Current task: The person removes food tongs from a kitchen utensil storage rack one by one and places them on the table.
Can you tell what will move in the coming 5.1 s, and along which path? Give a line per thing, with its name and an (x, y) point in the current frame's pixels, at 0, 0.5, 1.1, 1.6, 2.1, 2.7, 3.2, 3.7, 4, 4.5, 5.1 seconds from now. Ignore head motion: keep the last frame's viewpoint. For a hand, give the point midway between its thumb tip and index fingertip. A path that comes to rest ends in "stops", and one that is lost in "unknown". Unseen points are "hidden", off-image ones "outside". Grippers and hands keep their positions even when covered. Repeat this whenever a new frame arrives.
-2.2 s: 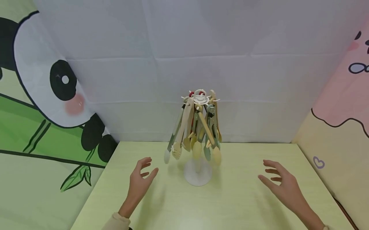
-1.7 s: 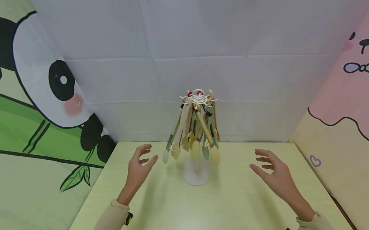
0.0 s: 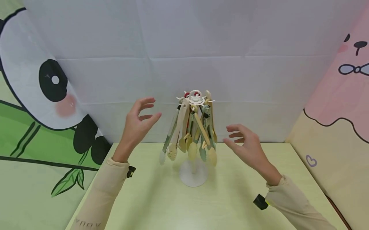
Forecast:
steel tongs with teal tips: (204, 134) (204, 134) (204, 134) (204, 134) (204, 134) (204, 133) (204, 133) (206, 133) (209, 133) (213, 134) (220, 135)
left hand: (153, 106) (163, 96) (183, 89) (191, 94) stops
right hand: (219, 134) (213, 129) (204, 124) (201, 124) (199, 124) (198, 128) (196, 131) (198, 132) (201, 130) (205, 129) (213, 124)

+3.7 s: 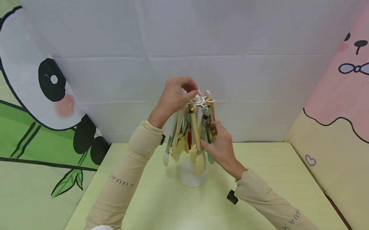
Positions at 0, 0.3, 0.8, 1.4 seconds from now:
steel tongs with teal tips: (206, 133) (209, 133) (213, 134) (221, 135)
right hand: (199, 132) (201, 130) (205, 128) (213, 124)

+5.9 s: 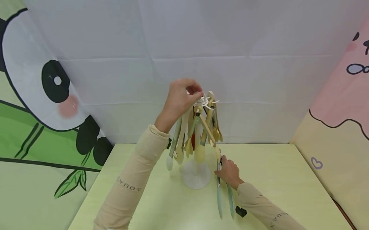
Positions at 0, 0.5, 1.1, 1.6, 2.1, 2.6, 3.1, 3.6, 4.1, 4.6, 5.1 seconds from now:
right hand: (213, 164) (212, 169) (212, 171) (212, 170) (218, 159) (222, 151) (224, 146) (224, 138) (223, 132) (220, 127) (214, 122)

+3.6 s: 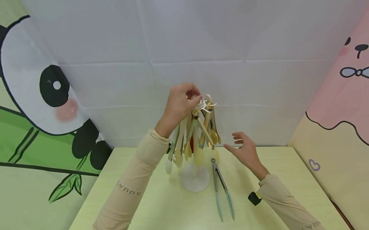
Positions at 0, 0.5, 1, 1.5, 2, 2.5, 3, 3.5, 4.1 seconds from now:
right hand: (222, 140) (221, 134) (218, 130) (212, 125) (208, 122) (204, 125) (201, 127) (205, 125) (208, 125)

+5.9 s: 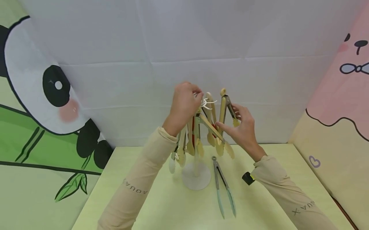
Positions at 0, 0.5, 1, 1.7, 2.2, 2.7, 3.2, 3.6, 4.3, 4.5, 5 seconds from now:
yellow and steel tongs: (225, 117) (230, 114) (233, 112) (240, 111) (244, 119) (248, 127) (250, 132) (249, 137) (249, 151) (248, 155) (247, 161)
right hand: (218, 114) (222, 112) (225, 110) (232, 109) (237, 114) (240, 121) (242, 127) (241, 130) (241, 142) (239, 145) (237, 150)

